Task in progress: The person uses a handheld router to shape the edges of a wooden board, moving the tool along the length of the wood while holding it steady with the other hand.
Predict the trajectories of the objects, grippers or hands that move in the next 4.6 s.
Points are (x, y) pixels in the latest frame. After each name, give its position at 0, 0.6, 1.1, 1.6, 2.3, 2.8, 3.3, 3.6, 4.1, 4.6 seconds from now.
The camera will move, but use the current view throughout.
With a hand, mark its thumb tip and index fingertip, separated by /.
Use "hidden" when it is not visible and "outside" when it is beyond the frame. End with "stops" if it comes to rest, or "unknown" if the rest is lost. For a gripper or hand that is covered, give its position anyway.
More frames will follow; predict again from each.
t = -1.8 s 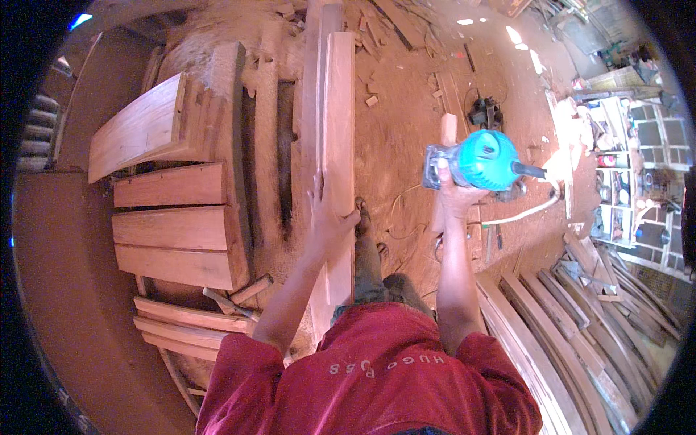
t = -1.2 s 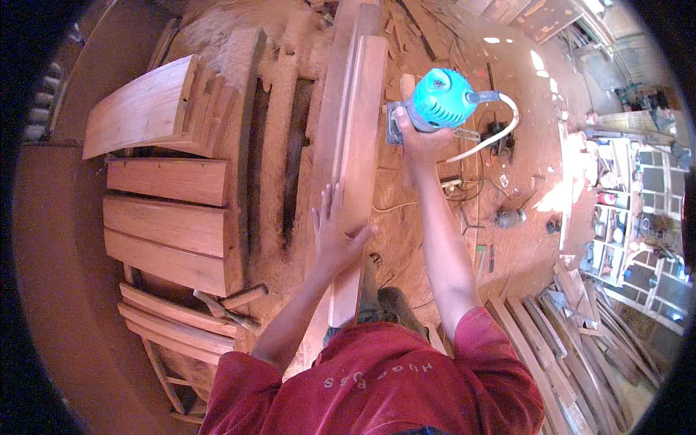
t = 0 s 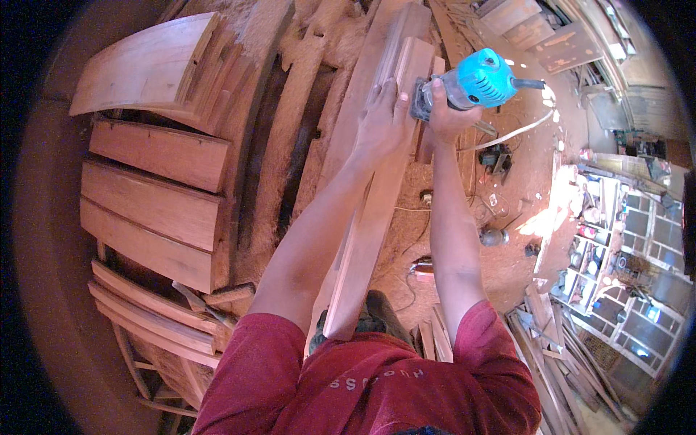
blue handheld router: (472, 84) (467, 71) (467, 50) (467, 32) (464, 21) (458, 50) (453, 78) (449, 92) (444, 118) (424, 172)
right hand: (433, 80)/(469, 77) (427, 66)/(469, 68) (429, 45)/(468, 48) (432, 30)/(468, 35) (431, 17)/(467, 21) (420, 49)/(460, 47) (416, 78)/(459, 74) (413, 93)/(454, 85) (400, 121)/(442, 109) (386, 171)/(403, 163)

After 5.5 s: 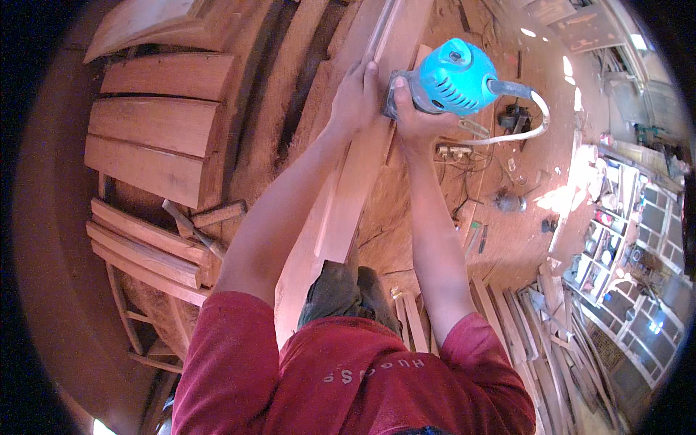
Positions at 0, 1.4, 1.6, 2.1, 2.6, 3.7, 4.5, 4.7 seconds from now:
blue handheld router: (446, 80) (385, 265) (374, 285) (362, 299) (351, 310) (376, 249) (414, 167) (421, 143)
left hand: (372, 65)/(370, 57) (389, 65)/(384, 68) (389, 64)/(380, 62) (387, 60)/(381, 53) (386, 59)/(379, 47) (383, 67)/(375, 57) (374, 68)/(371, 59) (372, 67)/(370, 60)
right hand: (397, 80)/(433, 71) (347, 251)/(376, 223) (352, 271)/(377, 234) (369, 280)/(362, 253) (367, 284)/(355, 262) (384, 217)/(370, 204) (366, 162)/(402, 151) (369, 142)/(419, 130)

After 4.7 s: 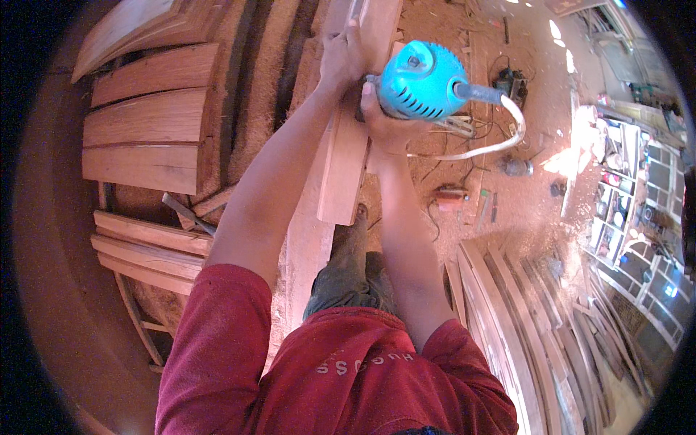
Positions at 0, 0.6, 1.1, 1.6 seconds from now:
blue handheld router: (416, 84) (429, 16) outside outside
left hand: (355, 24)/(353, 22) (356, 29)/(354, 28) (358, 33)/(351, 24) (360, 38)/(351, 29)
right hand: (362, 87)/(412, 72) (376, 21)/(438, 11) outside outside

